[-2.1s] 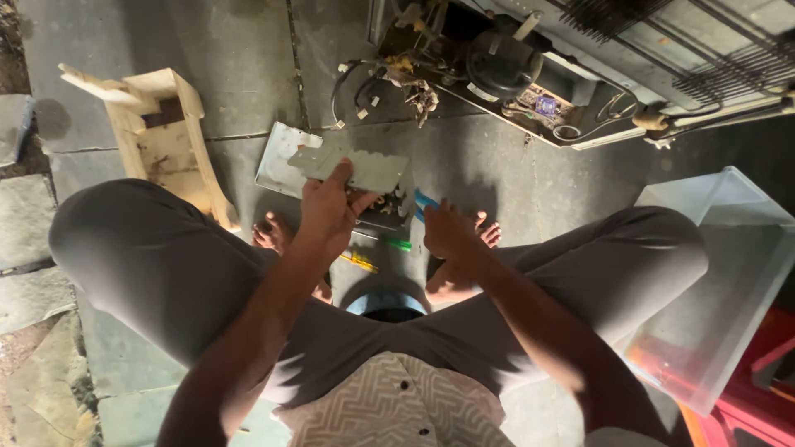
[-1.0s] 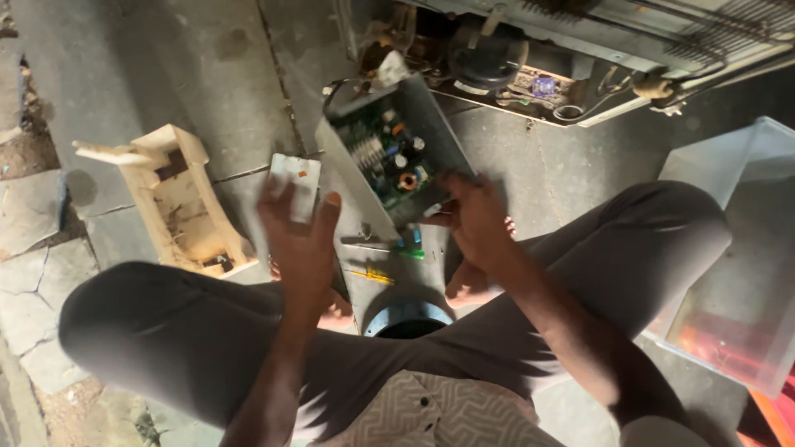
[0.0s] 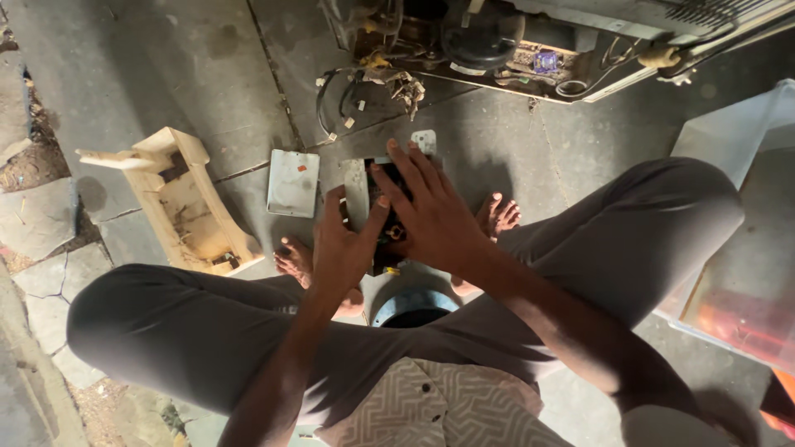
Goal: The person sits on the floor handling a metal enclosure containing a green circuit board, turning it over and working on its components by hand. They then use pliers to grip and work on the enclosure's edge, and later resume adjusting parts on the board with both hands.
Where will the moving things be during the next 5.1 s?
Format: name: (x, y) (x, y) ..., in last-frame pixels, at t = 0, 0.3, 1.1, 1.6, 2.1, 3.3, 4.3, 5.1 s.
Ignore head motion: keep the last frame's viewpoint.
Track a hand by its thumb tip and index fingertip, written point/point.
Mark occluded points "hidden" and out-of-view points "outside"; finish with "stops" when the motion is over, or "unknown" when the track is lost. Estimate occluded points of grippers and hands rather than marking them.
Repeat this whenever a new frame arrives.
metal enclosure with green circuit board: (388, 209) (390, 204) (396, 206) (376, 186) (374, 188) (387, 183) (378, 186) (381, 221)
left hand: (384, 203)/(358, 188) (384, 202)/(357, 179) (386, 208)/(359, 184) (366, 199)/(344, 171) (387, 211)/(356, 185) (396, 217)/(356, 174) (354, 180)/(352, 182) (360, 219)/(378, 220)
right hand: (383, 246)/(375, 166) (386, 242)/(378, 169) (395, 250)/(382, 183) (403, 193)/(460, 101) (398, 193)/(398, 176) (406, 179)/(404, 174) (400, 193)/(409, 167) (410, 253)/(405, 188)

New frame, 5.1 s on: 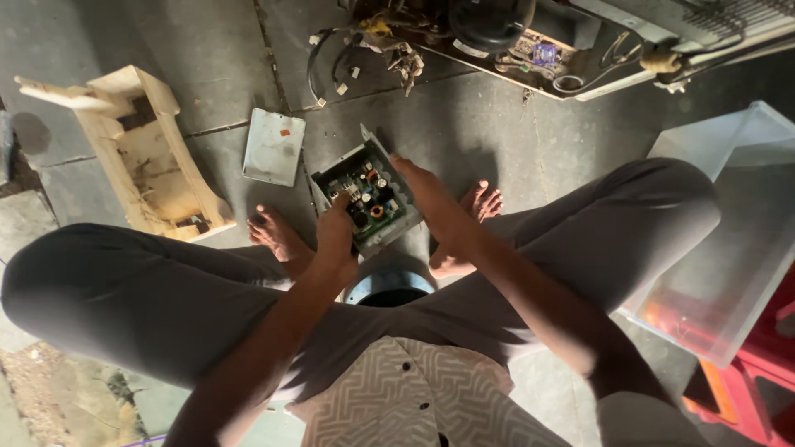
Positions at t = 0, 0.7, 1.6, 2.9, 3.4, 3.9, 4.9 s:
metal enclosure with green circuit board: (368, 196) (312, 163) (302, 137) (340, 98) (332, 99) (336, 95) (397, 110)
black cables with white connectors: (325, 57) (325, 57) (356, 53) (493, 56) (493, 54) (495, 54) (409, 69)
left hand: (345, 192)/(363, 195) (311, 187)/(291, 189) (306, 172)/(293, 167) (334, 121)/(318, 109) (302, 97)/(299, 100) (307, 95)/(297, 100) (360, 107)/(358, 108)
right hand: (397, 232)/(398, 164) (350, 112)/(347, 109) (352, 91)/(356, 87) outside outside outside (403, 75)/(403, 70)

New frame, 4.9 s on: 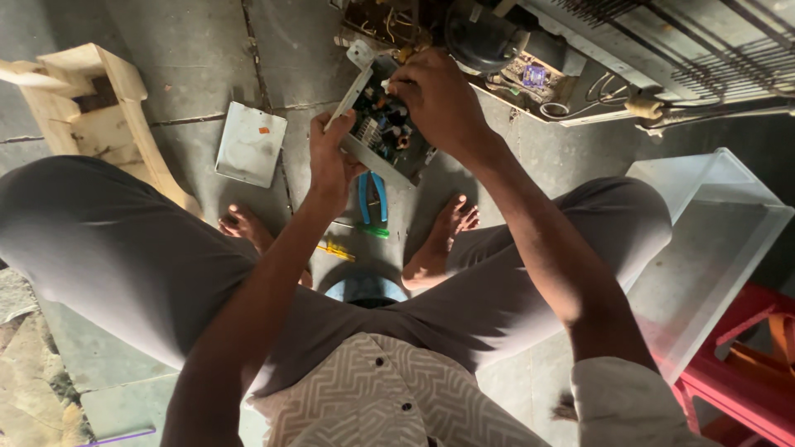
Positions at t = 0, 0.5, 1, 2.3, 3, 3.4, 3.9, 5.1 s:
metal enclosure with green circuit board: (385, 122) (408, 144) (412, 154) (293, 31) (328, 50) (321, 40) (316, 31) (318, 16)
black cables with white connectors: (400, 82) (396, 85) (381, 98) (420, 99) (389, 119) (404, 116) (383, 110) (379, 114)
left hand: (347, 116)/(344, 114) (358, 119)/(380, 126) (405, 165)/(388, 137) (264, 22)/(253, 30) (320, 83)/(314, 68) (320, 75)/(305, 60) (323, 74)/(303, 51) (333, 65)/(298, 28)
right hand: (394, 88)/(395, 82) (387, 88)/(385, 80) (364, 92)/(360, 87) (392, 44)/(397, 50) (361, 81)/(365, 75) (364, 69)/(367, 70) (352, 74)/(351, 66) (356, 70)/(360, 65)

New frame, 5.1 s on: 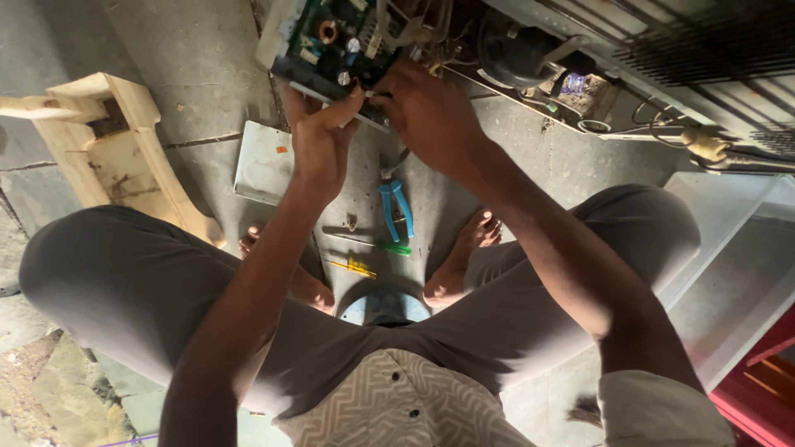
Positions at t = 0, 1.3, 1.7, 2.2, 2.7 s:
metal enclosure with green circuit board: (338, 45) (328, 58) (332, 63) (317, 62) (287, 143)
black cables with white connectors: (404, 149) (394, 157) (388, 158) (381, 157) hidden
left hand: (354, 99)/(316, 55) (301, 102)/(317, 96) (309, 101)/(312, 95) (286, 90)/(283, 79) (243, 132)/(240, 137)
right hand: (380, 104)/(382, 96) (369, 115)/(366, 105) (367, 114)/(365, 106) (369, 96)/(363, 84) (408, 181)/(417, 181)

